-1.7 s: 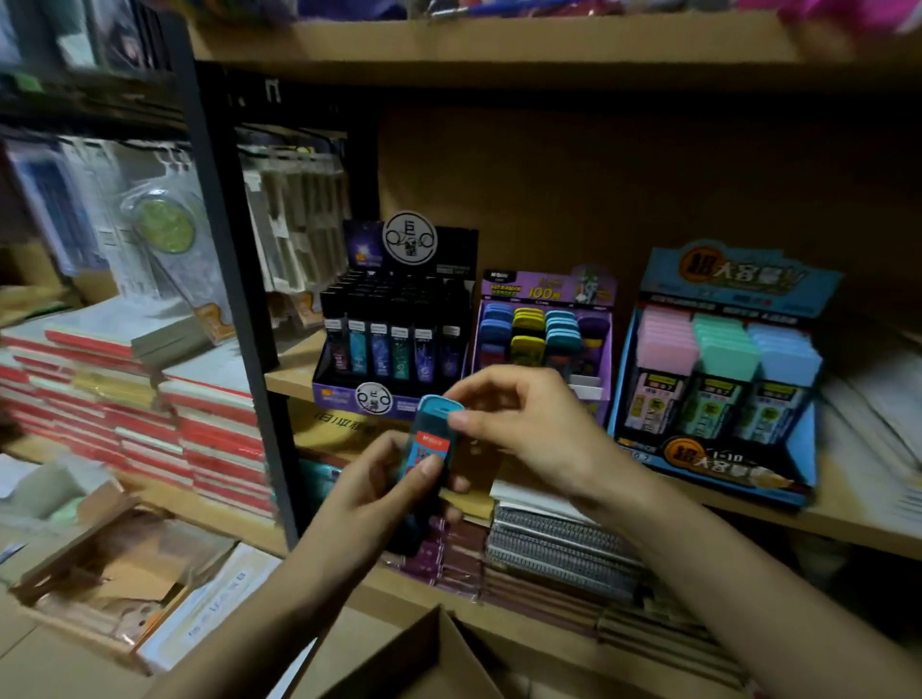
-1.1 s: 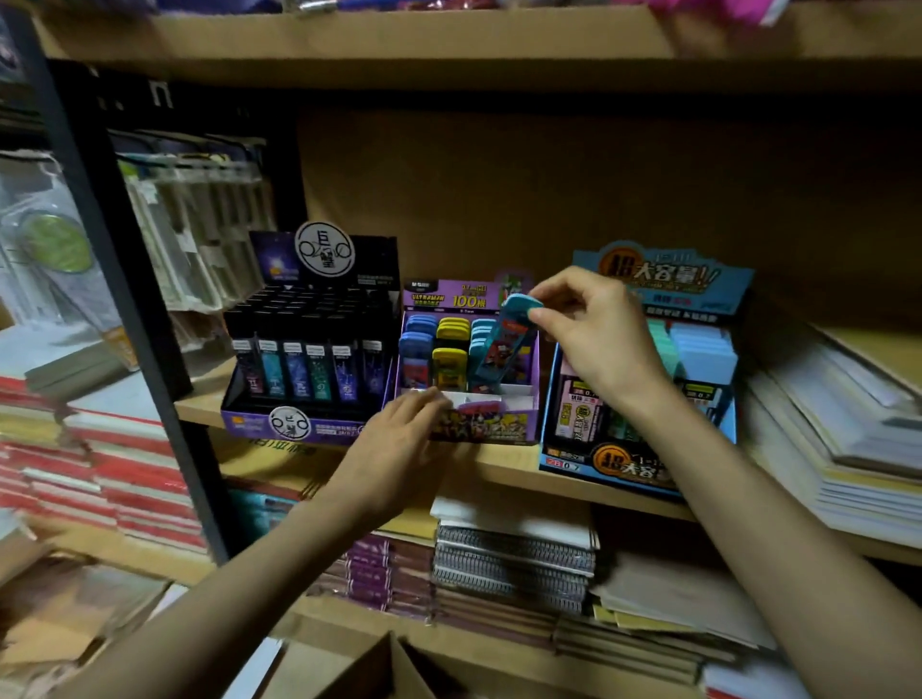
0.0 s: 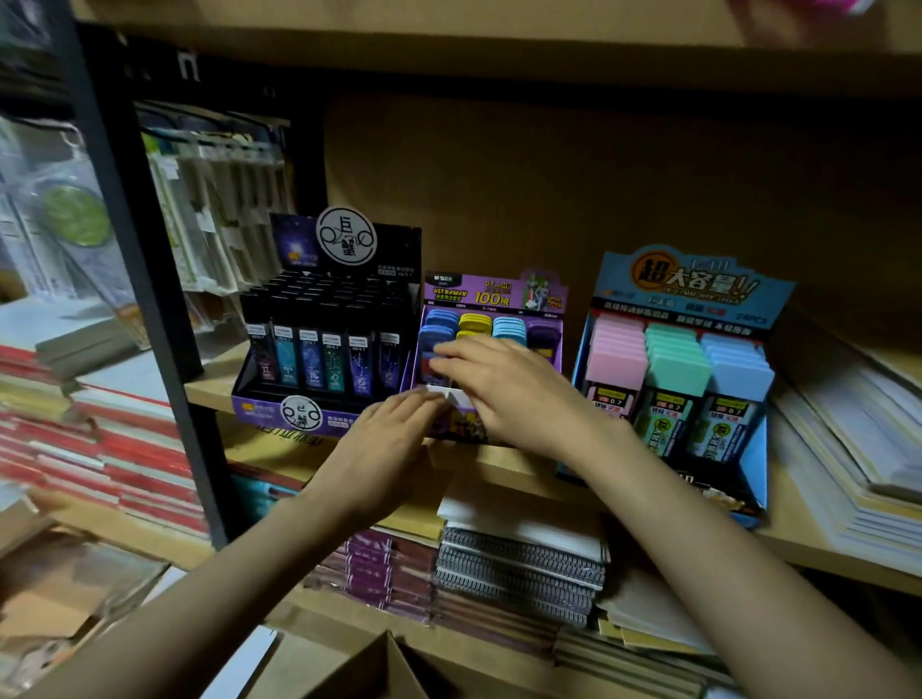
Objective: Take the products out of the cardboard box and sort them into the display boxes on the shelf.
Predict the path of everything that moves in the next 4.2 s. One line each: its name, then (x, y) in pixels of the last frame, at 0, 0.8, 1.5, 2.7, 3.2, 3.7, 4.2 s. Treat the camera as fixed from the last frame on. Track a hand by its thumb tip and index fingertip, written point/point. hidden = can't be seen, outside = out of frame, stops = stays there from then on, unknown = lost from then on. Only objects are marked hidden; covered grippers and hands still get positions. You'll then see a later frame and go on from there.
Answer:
purple lead case with yellow label: hidden hidden outside outside outside (345, 527) (305, 475)
blue lead case with red label: hidden hidden outside outside (320, 634) (279, 494) (243, 416)
dark red lead tube with black cap: hidden hidden outside outside (304, 621) (272, 515) (261, 465)
left hand: (431, 448)/(452, 389) (363, 552)/(379, 532) outside outside (328, 648)/(355, 635) (284, 517)/(307, 504) (285, 459)/(295, 441)
right hand: (460, 383)/(425, 352) (426, 492)/(409, 477) outside outside (328, 692)/(330, 669) (366, 482)/(386, 478) (330, 476)/(349, 471)

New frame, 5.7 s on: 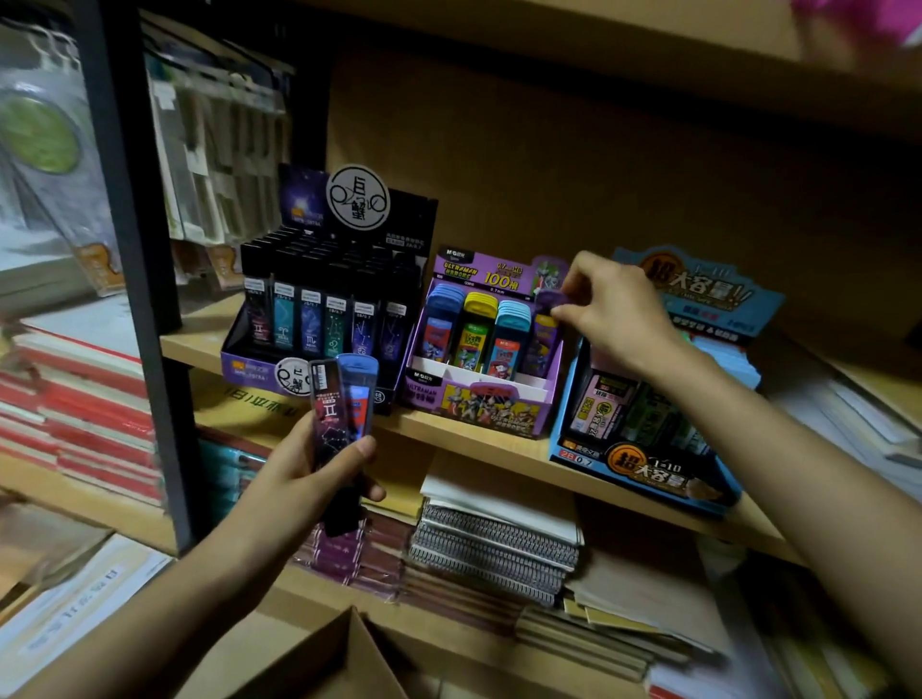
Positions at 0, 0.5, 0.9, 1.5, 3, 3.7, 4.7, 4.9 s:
blue lead case with red label: (359, 404) (379, 401) (428, 385) (439, 321) stops
dark red lead tube with black cap: (334, 440) (348, 439) (337, 428) (335, 432) (327, 435) (412, 303) (386, 328) (387, 337)
left hand: (368, 439)/(373, 416) (385, 441)/(389, 417) (362, 416)/(376, 403) (354, 428)/(353, 422) (321, 407)/(339, 398) (335, 387)/(316, 331) (300, 381)/(299, 335) (238, 457)/(251, 436)
right hand: (550, 306)/(565, 290) (472, 324)/(468, 326) (462, 335)/(457, 330) (456, 281)/(456, 269) (338, 369)/(328, 362) (431, 259)/(428, 244) (395, 290)/(398, 250) (382, 335)/(378, 312)

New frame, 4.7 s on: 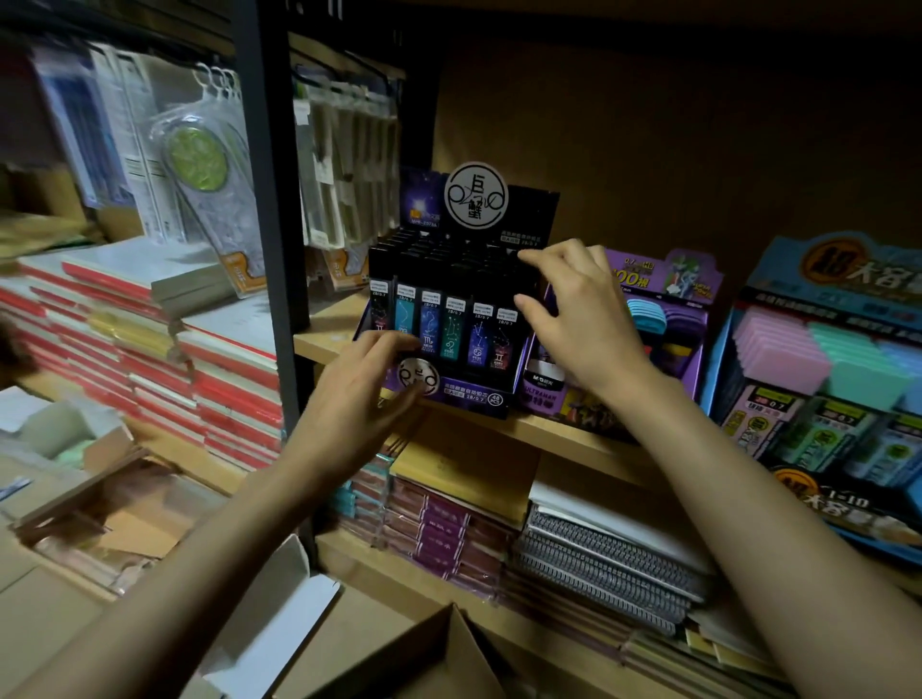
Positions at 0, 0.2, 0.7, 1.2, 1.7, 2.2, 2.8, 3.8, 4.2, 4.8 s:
purple lead tube with black cap: hidden hidden hidden outside outside outside (395, 684) (456, 328) (380, 289) (378, 308)
wide mint green lead case: hidden hidden hidden outside outside outside (355, 662) (301, 433) (239, 411) (243, 406)
blue lead tube with black cap: hidden hidden hidden outside outside outside outside (300, 455) (242, 440) (249, 432)
purple-pink lead tube with black cap: hidden hidden hidden outside outside outside outside (238, 432) (165, 410) (169, 405)
left hand: (424, 382)/(422, 337) (371, 454)/(382, 434) outside outside outside outside (371, 686)/(387, 662) (271, 419)/(291, 401) (197, 399)/(217, 373) (199, 393)/(228, 370)
right hand: (518, 290)/(520, 248) (513, 338)/(506, 314) outside outside outside outside outside (466, 330)/(471, 321) (376, 272)/(395, 263) (366, 295)/(379, 260)

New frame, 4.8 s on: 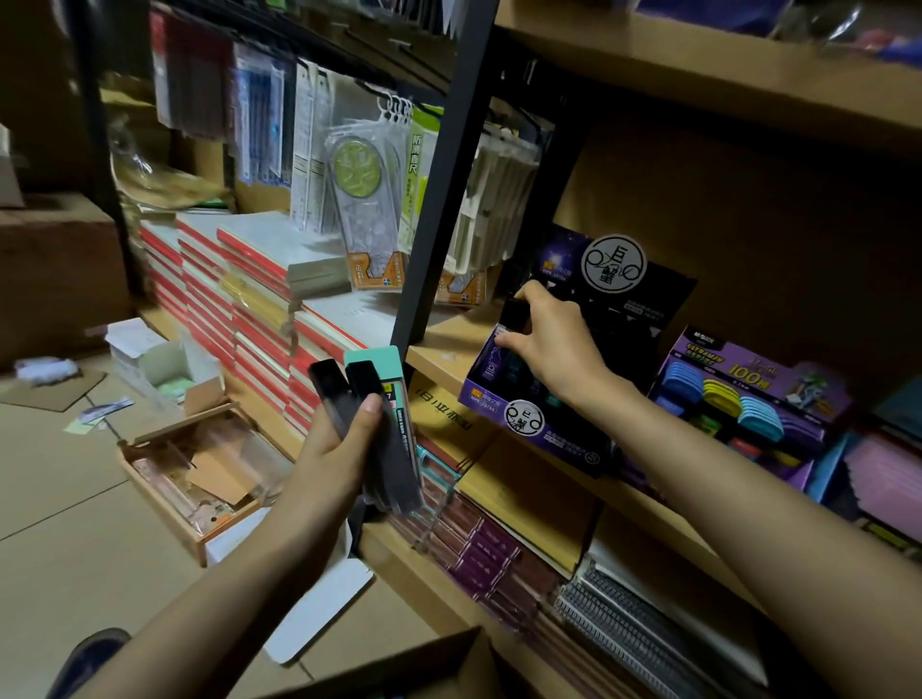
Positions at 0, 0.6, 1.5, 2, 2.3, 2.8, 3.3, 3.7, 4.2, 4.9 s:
wide mint green lead case: (389, 414) (465, 464) (900, 568) outside outside outside stops
blue lead tube with black cap: (385, 435) (445, 487) (590, 538) (603, 565) (611, 571) (635, 606) (706, 577) (679, 567) (645, 461) (526, 354)
purple-pink lead tube with black cap: (337, 401) (414, 444) (558, 505) (569, 543) (577, 550) (608, 551) (555, 542) (573, 530) (511, 471) (432, 455)
left hand: (370, 400)/(379, 378) (445, 441)/(452, 436) (598, 504)/(610, 489) (609, 531)/(625, 528) (625, 543)/(627, 531) (659, 572)/(664, 573) (607, 515)/(619, 534) (590, 500)/(608, 509) (526, 449)/(531, 440) (443, 428)/(452, 423)
right hand: (495, 333)/(513, 304) (466, 428)/(459, 457) outside outside outside (778, 572)/(763, 583) (725, 504)/(724, 509) (710, 503)/(650, 482) (659, 436)/(680, 415) (536, 325)/(548, 307)

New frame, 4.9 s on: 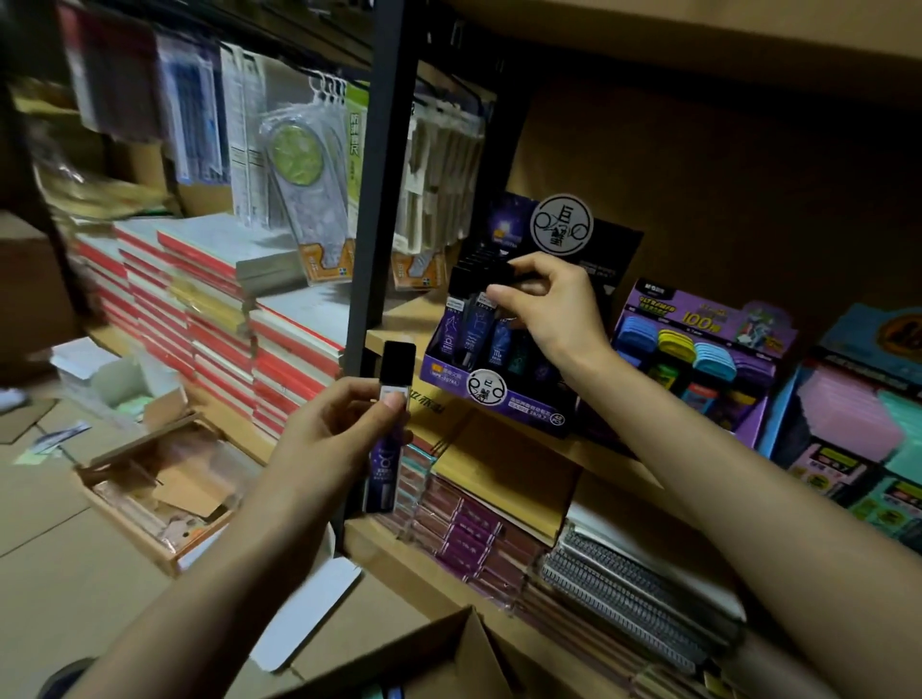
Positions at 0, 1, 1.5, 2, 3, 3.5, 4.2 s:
purple-pink lead tube with black cap: (388, 428) (408, 431) (533, 326) (506, 339) (496, 335) stops
left hand: (392, 397)/(405, 394) (420, 402)/(427, 399) (470, 355)/(430, 294) (462, 369)/(438, 341) (374, 698)/(362, 663) outside outside
right hand: (487, 290)/(497, 270) (458, 315)/(461, 349) (568, 288)/(584, 272) (525, 295)/(529, 288) (486, 595)/(482, 584) outside outside

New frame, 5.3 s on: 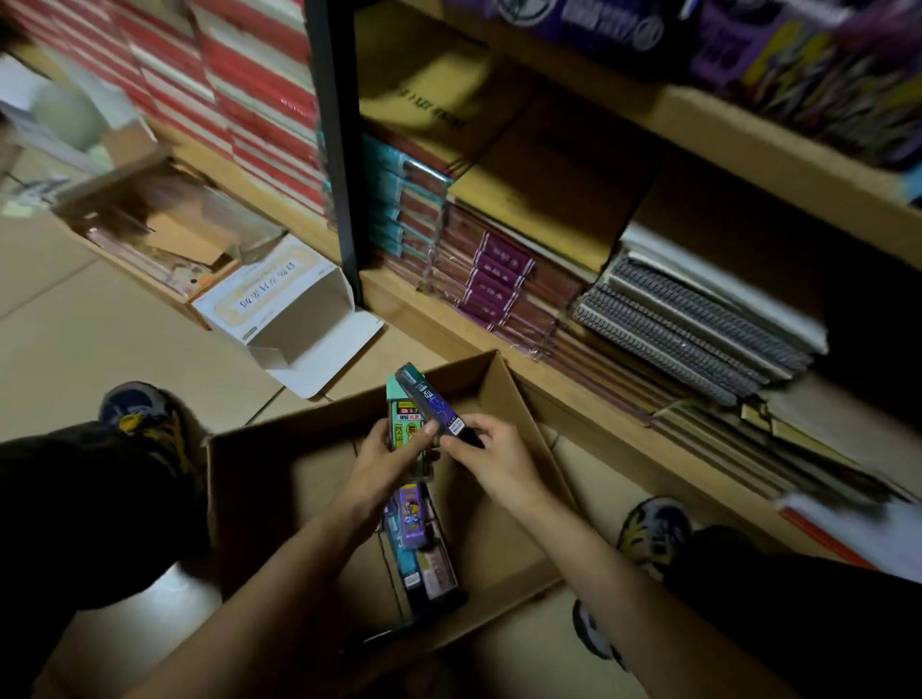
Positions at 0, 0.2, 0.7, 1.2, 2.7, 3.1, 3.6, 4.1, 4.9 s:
teal-purple lead tube with black cap: (436, 405) (453, 396) (548, 276) (660, 17) outside stops
blue-pink lead tube with black cap: (445, 409) (458, 388) (515, 252) (438, 93) outside outside outside outside outside
wide mint green lead case: (408, 419) (430, 409) (491, 282) (392, 31) outside outside outside outside outside
left hand: (436, 426)/(421, 420) (460, 422)/(442, 395) (531, 322)/(519, 273) (461, 67)/(439, 47) outside outside outside outside outside
right hand: (439, 443)/(437, 427) (455, 428)/(453, 408) (532, 331)/(550, 310) (728, 44)/outside outside outside outside outside outside

